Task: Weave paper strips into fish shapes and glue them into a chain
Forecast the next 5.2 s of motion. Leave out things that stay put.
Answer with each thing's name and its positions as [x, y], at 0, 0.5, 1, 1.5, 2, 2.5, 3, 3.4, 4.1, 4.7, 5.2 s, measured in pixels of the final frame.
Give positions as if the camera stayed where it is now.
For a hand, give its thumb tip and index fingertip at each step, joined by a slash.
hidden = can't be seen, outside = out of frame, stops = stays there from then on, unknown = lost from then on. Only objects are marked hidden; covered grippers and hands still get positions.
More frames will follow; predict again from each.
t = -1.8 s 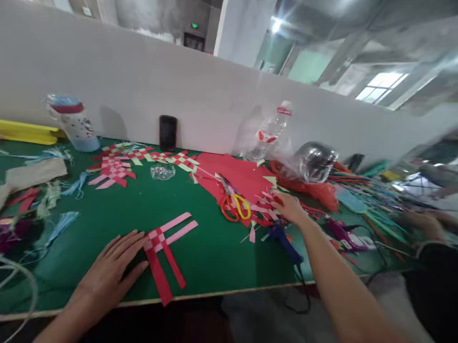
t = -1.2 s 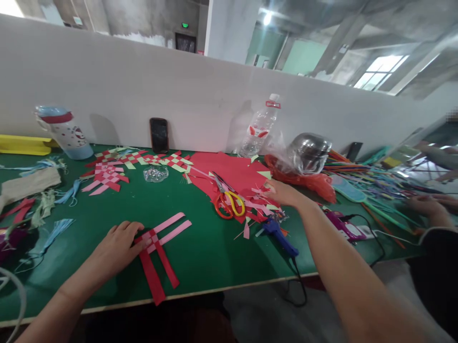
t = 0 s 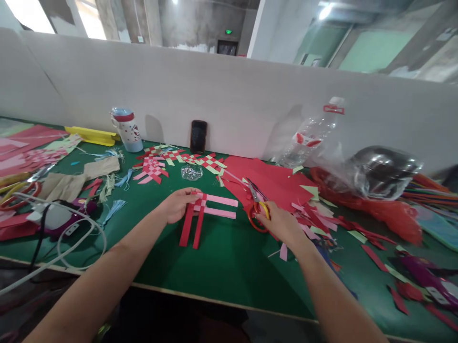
red and pink woven paper fish: [200, 203] [197, 201] [195, 198] [206, 213] [210, 217] [209, 216] [211, 219] [211, 219] [211, 213] [209, 203] [210, 206]
scissors with red and yellow handles: [257, 206] [264, 204] [255, 185] [246, 201] [238, 198] [247, 196] stops
left hand: [202, 196]/[200, 194] [198, 198]/[200, 193] [199, 197]/[199, 189] [209, 208]/[206, 208] [213, 216]/[211, 205] [212, 215]/[211, 204] [213, 218]/[213, 204] [212, 216]/[212, 202] [211, 216]/[210, 202] [207, 207]/[207, 193] [211, 205]/[206, 194]
right hand: [260, 212]/[264, 206] [264, 209]/[270, 200] [241, 193]/[246, 178] [245, 208]/[249, 191] [232, 200]/[227, 194] [217, 211]/[214, 204] [219, 212]/[219, 217] [218, 212]/[218, 217] [220, 207]/[220, 208] [223, 207]/[221, 210] [223, 209]/[222, 214]

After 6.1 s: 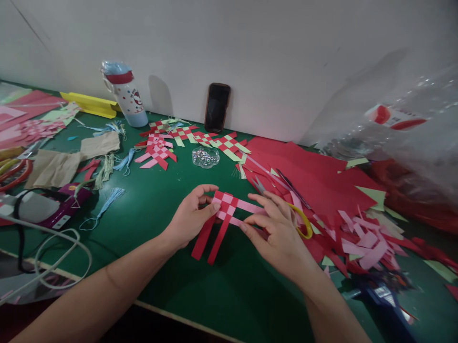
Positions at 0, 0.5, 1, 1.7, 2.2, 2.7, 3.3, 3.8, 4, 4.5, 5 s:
red and pink woven paper fish: [225, 207] [233, 221] [229, 221] [252, 194] [224, 209] [233, 239] [233, 249] [234, 241] [235, 240] [224, 225] [212, 210]
scissors with red and yellow handles: [289, 209] [289, 209] [289, 209] [289, 209] [289, 209] [289, 209] [289, 209] [289, 209] [289, 209] [289, 209] [275, 212]
left hand: [221, 203]/[218, 189] [230, 211]/[230, 211] [227, 207]/[226, 213] [224, 204]/[225, 214] [227, 206]/[232, 205] [237, 239]/[244, 239] [245, 236]/[227, 249] [243, 252]/[240, 251] [241, 252]/[240, 251] [232, 224]/[234, 227] [218, 198]/[222, 206]
right hand: [244, 223]/[247, 228] [247, 218]/[244, 204] [243, 220]/[237, 210] [272, 209]/[269, 203] [246, 222]/[244, 212] [287, 202]/[284, 201] [243, 220]/[254, 236] [250, 214]/[255, 227] [250, 214]/[253, 225] [307, 198]/[305, 192] [277, 220]/[282, 201]

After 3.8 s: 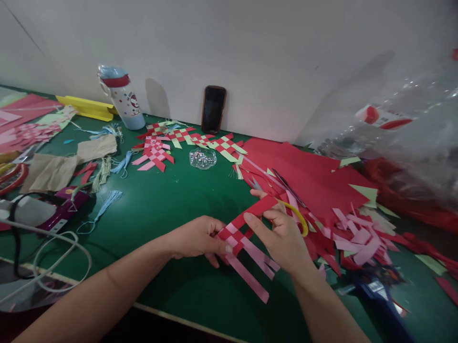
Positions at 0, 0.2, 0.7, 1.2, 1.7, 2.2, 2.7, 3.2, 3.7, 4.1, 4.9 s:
red and pink woven paper fish: [231, 240] [232, 240] [221, 225] [209, 211] [202, 208] [185, 215] [181, 225] [185, 231] [201, 212] [200, 210] [193, 194]
scissors with red and yellow handles: [282, 207] [282, 207] [282, 207] [271, 214] [275, 209] [294, 266] [247, 278] [243, 282] [263, 269] [263, 262] [265, 291]
left hand: [239, 250]/[238, 250] [238, 251]/[237, 250] [229, 224]/[231, 227] [214, 198]/[219, 206] [208, 194]/[214, 202] [197, 203]/[199, 214] [197, 220]/[195, 231] [200, 225]/[199, 233] [202, 208]/[199, 209] [202, 204]/[196, 206] [191, 188]/[184, 193]
right hand: [246, 213]/[252, 226] [246, 213]/[250, 225] [301, 197]/[300, 191] [273, 219]/[278, 200] [278, 212]/[288, 194] [288, 252]/[280, 217] [245, 263]/[240, 239] [248, 271]/[242, 247] [262, 261]/[255, 243] [259, 262]/[255, 240] [260, 293]/[252, 260]

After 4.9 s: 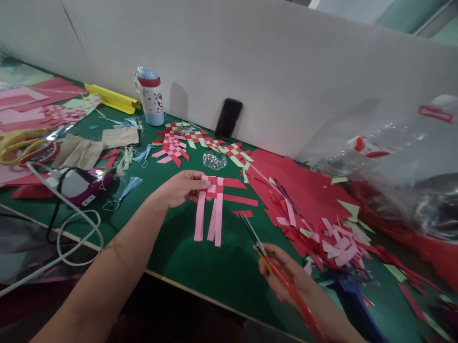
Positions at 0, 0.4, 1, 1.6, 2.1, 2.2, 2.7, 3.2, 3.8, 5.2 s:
red and pink woven paper fish: [213, 188] [215, 193] [215, 190] [215, 184] [213, 180] [212, 178] [225, 191] [227, 194] [226, 198] [205, 241]
scissors with red and yellow handles: [270, 264] [266, 251] [271, 252] [257, 257] [262, 248] [267, 244] stops
left hand: [213, 183]/[205, 187] [216, 188]/[209, 192] [215, 185]/[208, 189] [214, 180]/[208, 184] [212, 175]/[207, 179] [211, 173]/[207, 178] [223, 186]/[221, 189] [227, 189]/[222, 193] [230, 193]/[225, 196] [204, 243]/[213, 241]
right hand: [263, 269]/[255, 249] [259, 257]/[252, 238] [262, 257]/[259, 239] [249, 268]/[246, 239] [254, 260]/[254, 233] [262, 252]/[263, 230] [264, 221]/[258, 219] [236, 214]/[237, 220] [232, 219]/[235, 218] [217, 248]/[223, 264]

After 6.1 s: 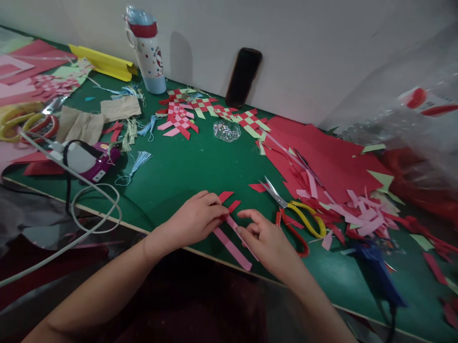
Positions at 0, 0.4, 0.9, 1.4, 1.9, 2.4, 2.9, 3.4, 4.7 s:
red and pink woven paper fish: [223, 214] [223, 215] [225, 215] [225, 215] [225, 217] [225, 218] [226, 218] [234, 222] [227, 223]
left hand: [223, 218]/[229, 217] [223, 217]/[230, 220] [226, 220]/[228, 219] [224, 220]/[227, 220] [226, 234]/[224, 224] [226, 242]/[226, 227] [229, 240]/[224, 232] [234, 235]/[232, 229] [230, 231]/[232, 227]
right hand: [237, 225]/[236, 218] [238, 230]/[236, 217] [240, 230]/[238, 219] [240, 234]/[236, 221] [240, 233]/[237, 218] [241, 234]/[237, 218] [251, 246]/[244, 223] [250, 241]/[244, 220] unknown

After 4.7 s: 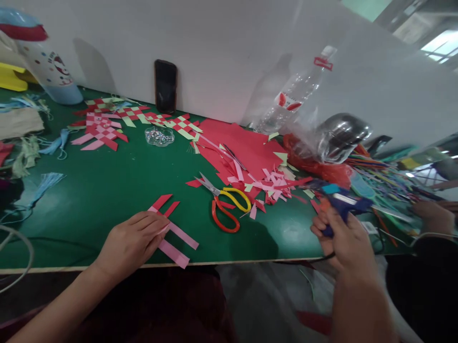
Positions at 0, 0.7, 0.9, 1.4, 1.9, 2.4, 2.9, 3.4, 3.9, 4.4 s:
red and pink woven paper fish: [162, 222] [161, 221] [161, 221] [162, 221] [161, 220] [172, 241] stops
blue hot glue gun: hidden [332, 187] [300, 206] [220, 227] [233, 213] [254, 209] [344, 226] [332, 228] [359, 287] hidden
folded red paper strip: hidden hidden hidden [178, 209] [183, 202] [203, 195] [254, 181] [295, 225] [282, 182] [301, 161]
left hand: [164, 229]/[169, 224] [164, 228]/[170, 223] [165, 227]/[170, 223] [164, 227]/[169, 223] [169, 232]/[169, 225] [190, 216]/[198, 183] [265, 191]/[256, 196] [321, 250]/[305, 252] [286, 194]/[282, 198] [304, 182]/[303, 160]

